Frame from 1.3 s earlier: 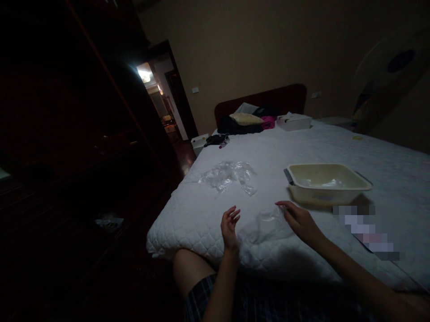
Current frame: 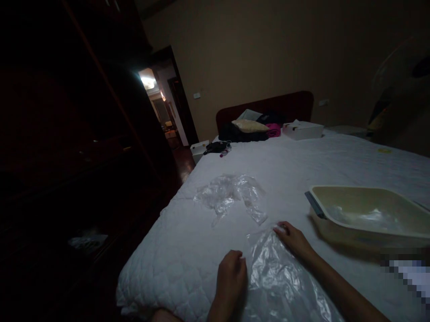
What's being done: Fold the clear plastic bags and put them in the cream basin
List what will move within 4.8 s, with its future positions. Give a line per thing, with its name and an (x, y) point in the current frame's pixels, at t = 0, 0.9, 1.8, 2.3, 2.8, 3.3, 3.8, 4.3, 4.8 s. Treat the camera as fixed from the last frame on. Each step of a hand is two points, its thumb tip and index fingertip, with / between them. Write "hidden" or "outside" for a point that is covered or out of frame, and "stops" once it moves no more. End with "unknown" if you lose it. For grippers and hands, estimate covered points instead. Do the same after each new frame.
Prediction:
clear plastic bag: (281, 277) (273, 270) (278, 260) (279, 255) (281, 255) (281, 256) (278, 260) (280, 257) (279, 253)
left hand: (247, 261)/(247, 258) (257, 259)/(252, 237) (252, 278)/(259, 282) (254, 279)/(258, 281) (256, 278)/(262, 275) (264, 285)/(264, 288) (265, 285)/(266, 286) (267, 289)/(271, 283) (269, 293)/(272, 286)
right hand: (276, 227)/(276, 225) (279, 242)/(276, 228) (264, 306)/(256, 308) (271, 279)/(265, 272) (270, 267)/(267, 261) (271, 263)/(269, 261) (276, 259)/(276, 260) (295, 315)/(280, 313) (289, 291)/(279, 286)

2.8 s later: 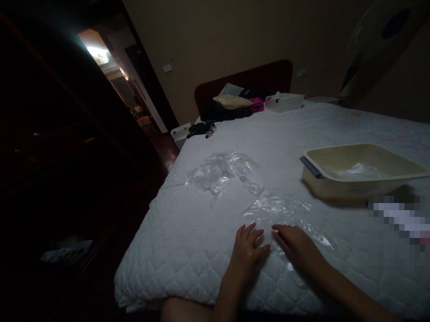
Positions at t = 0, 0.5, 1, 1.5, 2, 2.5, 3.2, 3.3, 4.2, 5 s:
left hand: (264, 248)/(270, 244) (272, 252)/(272, 255) (273, 252)/(273, 253) (276, 255)/(279, 248) (278, 257)/(280, 251) (278, 257)/(280, 250) (280, 256)/(283, 250) (284, 259)/(287, 252) (290, 267)/(292, 258) (291, 266)/(295, 252)
right hand: (276, 234)/(272, 230) (276, 231)/(273, 229) (281, 226)/(280, 227) (307, 272)/(292, 273) (298, 252)/(288, 250) (281, 233)/(275, 228) (308, 243)/(298, 238) (320, 254)/(303, 245) (290, 234)/(285, 224) (327, 247)/(312, 238)

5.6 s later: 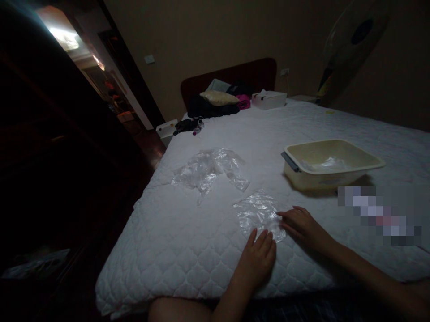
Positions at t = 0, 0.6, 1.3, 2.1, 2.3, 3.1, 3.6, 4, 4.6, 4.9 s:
clear plastic bag: (261, 215) (261, 216) (260, 215) (258, 215) (260, 218) (262, 218) (262, 218) (262, 218) (264, 223) (263, 224)
left hand: (272, 254)/(275, 244) (272, 257)/(275, 239) (273, 256)/(276, 239) (268, 258)/(273, 234) (251, 242)/(256, 226) (239, 212)/(240, 217) (242, 212)/(240, 214) (242, 215)/(239, 212) stops
right hand: (283, 225)/(277, 217) (291, 216)/(290, 210) (277, 204)/(280, 209) (269, 218)/(268, 215) (273, 209)/(271, 208) (275, 197)/(274, 201) (275, 202)/(273, 204) (274, 202)/(271, 203) (275, 202)/(273, 203) (277, 197)/(272, 201)

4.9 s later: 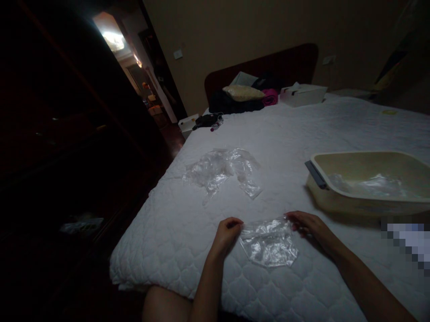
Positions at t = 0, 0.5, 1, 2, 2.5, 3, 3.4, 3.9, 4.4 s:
clear plastic bag: (269, 241) (269, 243) (268, 244) (266, 245) (269, 253) (266, 255) (265, 256) (265, 257) (260, 255)
left hand: (243, 226)/(243, 224) (244, 226)/(239, 216) (240, 233)/(239, 244) (245, 242)/(243, 241) (238, 247)/(244, 248) (238, 249)/(246, 244) (239, 258)/(242, 241) (250, 287)/(253, 261) (250, 286)/(254, 261)
right hand: (292, 214)/(285, 217) (286, 223)/(284, 214) (291, 230)/(291, 236) (283, 237)/(288, 240) (298, 221)/(289, 209) (261, 283)/(253, 255) (262, 288)/(252, 258) (253, 287)/(244, 257) (266, 279)/(256, 250)

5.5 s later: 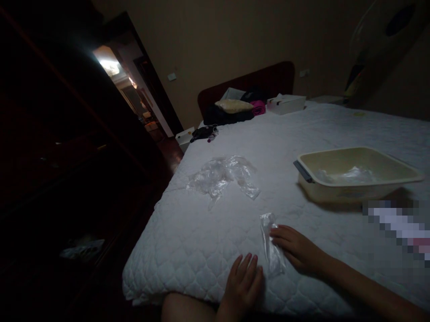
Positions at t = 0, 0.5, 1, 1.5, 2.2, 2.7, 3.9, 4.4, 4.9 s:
clear plastic bag: (272, 243) (271, 245) (272, 244) (268, 230) (267, 230) (266, 230) (266, 237) (262, 237) (313, 232)
left hand: (257, 276)/(262, 268) (268, 251)/(271, 247) (265, 248)/(269, 244) (263, 239)/(264, 240) (260, 236)/(256, 221) (259, 234)/(260, 222) (259, 236)/(259, 235) (257, 237)/(256, 238) (310, 237)/(304, 239)
right hand: (283, 247)/(271, 242) (290, 250)/(278, 244) (287, 250)/(276, 245) (278, 235)/(276, 234) (276, 233)/(277, 235) (277, 236)/(270, 227) (271, 228)/(266, 222) (262, 225)/(263, 228) (310, 219)/(310, 223)

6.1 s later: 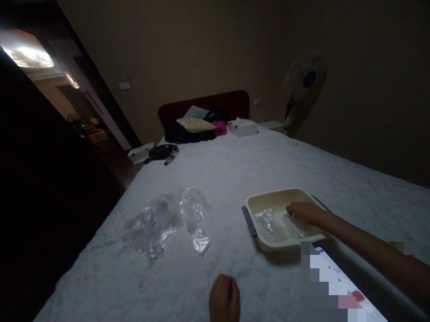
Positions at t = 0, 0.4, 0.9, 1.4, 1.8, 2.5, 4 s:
small clear plastic bag: (200, 241) (200, 241) (200, 241) (198, 243) (202, 249) (202, 292) (200, 314)
left hand: (232, 280)/(235, 289) (232, 279)/(235, 289) (230, 284)/(236, 294) (182, 319)/(184, 303) outside/(186, 305) outside/(174, 299) outside
right hand: (293, 216)/(292, 218) (298, 228)/(295, 226) (287, 210)/(290, 212) (203, 266)/(198, 255) (206, 270)/(203, 263) (206, 301)/(206, 300) (210, 321)/(214, 321)

